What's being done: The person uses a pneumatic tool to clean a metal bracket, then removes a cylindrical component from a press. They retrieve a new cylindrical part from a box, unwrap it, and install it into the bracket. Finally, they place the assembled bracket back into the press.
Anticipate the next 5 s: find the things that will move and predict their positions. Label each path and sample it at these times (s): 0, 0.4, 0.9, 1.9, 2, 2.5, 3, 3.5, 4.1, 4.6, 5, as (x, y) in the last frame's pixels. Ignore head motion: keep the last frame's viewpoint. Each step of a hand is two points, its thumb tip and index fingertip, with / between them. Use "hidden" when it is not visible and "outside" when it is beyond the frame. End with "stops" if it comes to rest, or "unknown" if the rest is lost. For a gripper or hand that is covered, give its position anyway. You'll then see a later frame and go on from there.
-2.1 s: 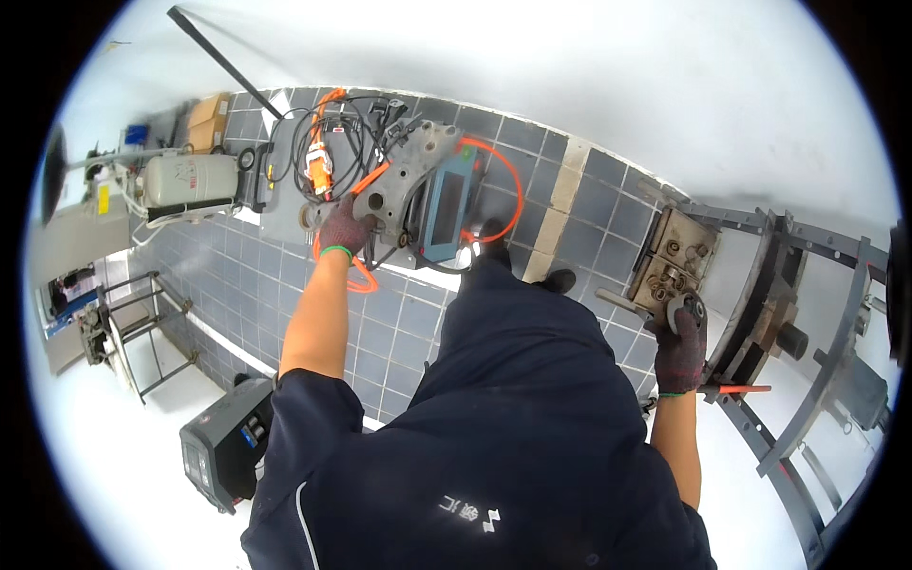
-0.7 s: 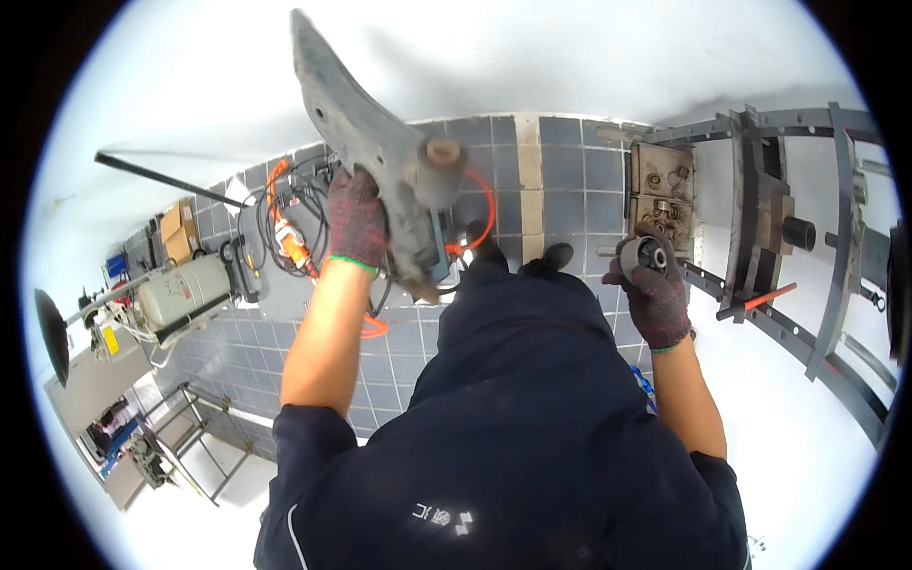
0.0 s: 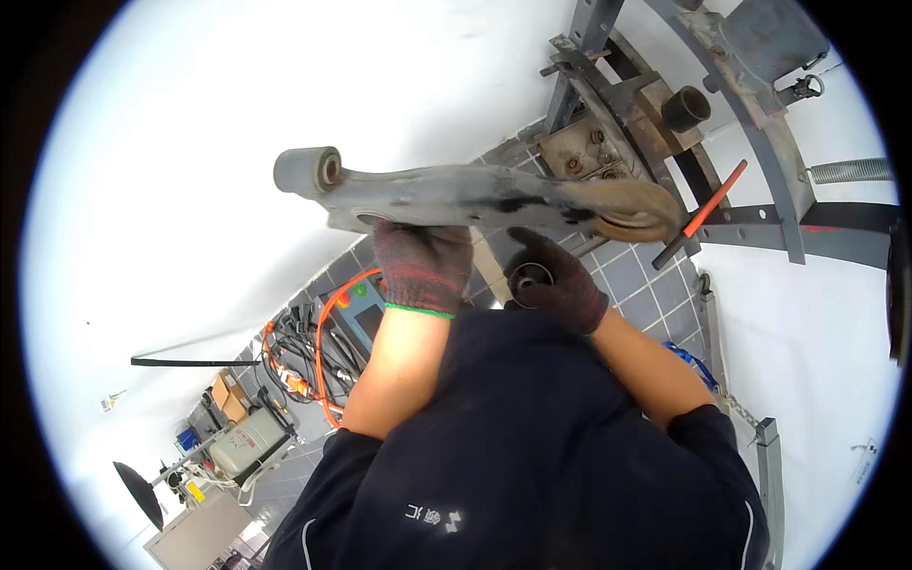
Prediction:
grey metal control arm bracket: (463, 197) (535, 214) (545, 255) (498, 210) (495, 209) (533, 216) (646, 257) (681, 312) (651, 366) (609, 390) (598, 388)
cylindrical metal and rubber bushing: (532, 282) (627, 290) (629, 344) (680, 305) (640, 287) (669, 298) (713, 379) (710, 409) (651, 399) (600, 415) hidden
left hand: (388, 194)/(410, 175) (464, 186)/(499, 178) (512, 232)/(519, 217) (438, 191)/(433, 171) (439, 191)/(437, 173) (473, 201)/(475, 175) (585, 221)/(596, 180) (650, 287)/(662, 268) (717, 52)/(695, 36) (703, 34)/(705, 51) (695, 25)/(700, 48)
right hand: (528, 291)/(517, 251) (663, 263)/(616, 230) (622, 315)/(612, 272) (635, 291)/(700, 277) (599, 279)/(667, 264) (656, 311)/(725, 288) (713, 382)/(748, 350) (709, 420)/(740, 364) (674, 391)/(664, 386) (618, 408)/(608, 408) (595, 407)/(587, 410)

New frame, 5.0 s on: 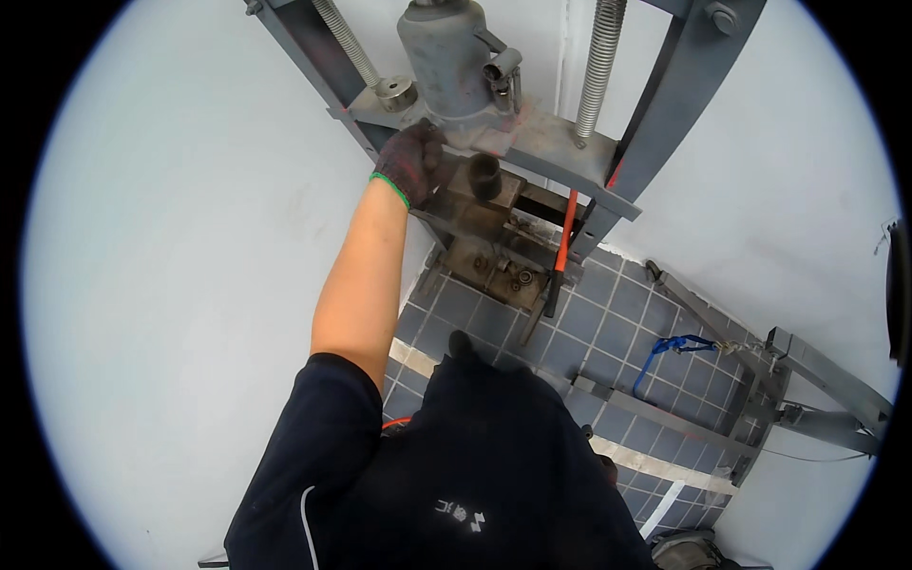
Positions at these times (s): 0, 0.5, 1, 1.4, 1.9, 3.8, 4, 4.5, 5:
grey metal control arm bracket: (587, 433) (593, 428) hidden hidden hidden (546, 448) (548, 458) (535, 471) (533, 461)
left hand: (419, 120)/(433, 136) (436, 136)/(426, 128) (398, 150)/(428, 141) (397, 131)/(432, 111) (436, 113)/(465, 106) (433, 111)/(433, 134) (432, 113)/(429, 131) (435, 115)/(423, 133) (430, 126)/(419, 116)
right hand: (593, 450)/(590, 456) (596, 452)/(593, 455) (587, 453)/(587, 455) (587, 452)/(586, 456) (565, 438)/(562, 441) (545, 460)/(544, 464) (549, 470)/(547, 473) (536, 481)/(534, 485) (534, 473)/(532, 475)

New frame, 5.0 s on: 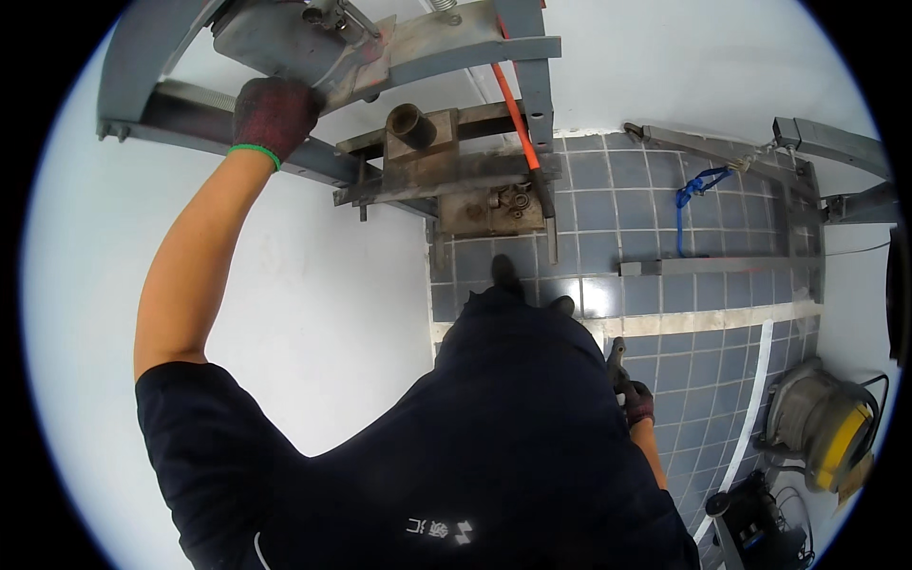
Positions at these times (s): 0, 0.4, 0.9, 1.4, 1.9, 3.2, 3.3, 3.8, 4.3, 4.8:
grey metal control arm bracket: (617, 369) (622, 356) (617, 335) (528, 304) (396, 270) (386, 256) (388, 253) (368, 293) (414, 389) (479, 398)
cylindrical metal and rubber bushing: (621, 398) (625, 388) (627, 372) (582, 349) (599, 280) (567, 265) (562, 280) (489, 285) (441, 289) (441, 289)
left hand: (309, 109)/(297, 108) (309, 111)/(300, 110) (324, 146)/(306, 138) (441, 333)/(433, 311) (404, 282)/(416, 250) (355, 268)/(352, 260) (349, 267)/(346, 262) (347, 327)/(352, 324) (408, 419)/(411, 421) (478, 426)/(480, 427)
right hand: (624, 380)/(623, 384) (626, 373)/(626, 373) (622, 353)/(621, 355) (536, 337)/(541, 330) (366, 324)/(402, 266) (488, 224)/(499, 188) (487, 201)/(506, 176) (560, 200)/(552, 209) (510, 252)/(512, 257) (487, 281)/(494, 271)

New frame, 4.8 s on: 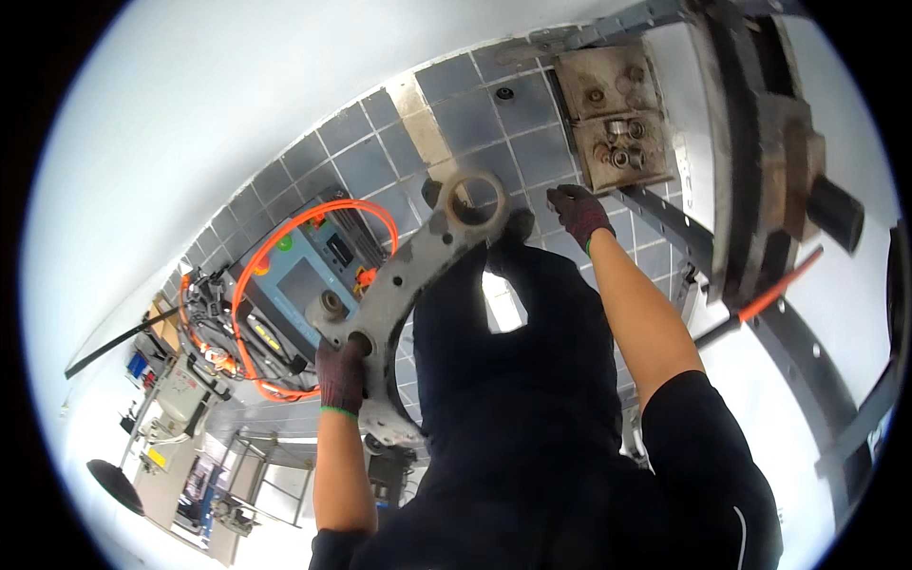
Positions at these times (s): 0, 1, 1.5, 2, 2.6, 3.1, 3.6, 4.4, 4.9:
grey metal control arm bracket: (392, 292) (382, 232) (347, 315) (351, 525) (524, 489) (569, 473) (600, 436) (856, 198) (860, 165)
cylindrical metal and rubber bushing: (504, 94) (513, 94) (606, 220) outside (758, 551) (781, 527) (788, 520) (880, 340) (892, 317)
left hand: (360, 336)/(351, 317) (350, 259)/(327, 248) (305, 379)/(289, 348) (262, 472)/(231, 405) (352, 437)/(315, 367) (376, 429)/(347, 358) (420, 392)/(387, 302) (865, 159)/(804, 64) (850, 115)/(786, 32)
right hand: (551, 193)/(560, 190) (501, 107)/(514, 86) (535, 244)/(573, 135) (643, 527)/(835, 509) (715, 465)/(826, 452) (732, 469)/(824, 413) (748, 438)/(823, 406) (854, 282)/(870, 282) (876, 273)/(874, 249)

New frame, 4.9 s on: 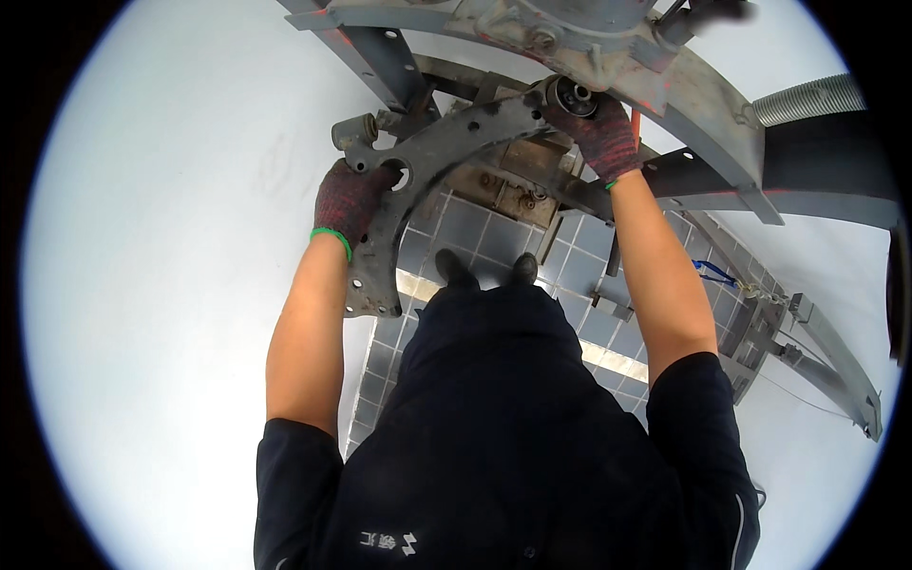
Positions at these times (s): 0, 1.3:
cylindrical metal and rubber bushing: (574, 95) (544, 90)
right hand: (549, 106)/(559, 79) (535, 125)/(562, 81)

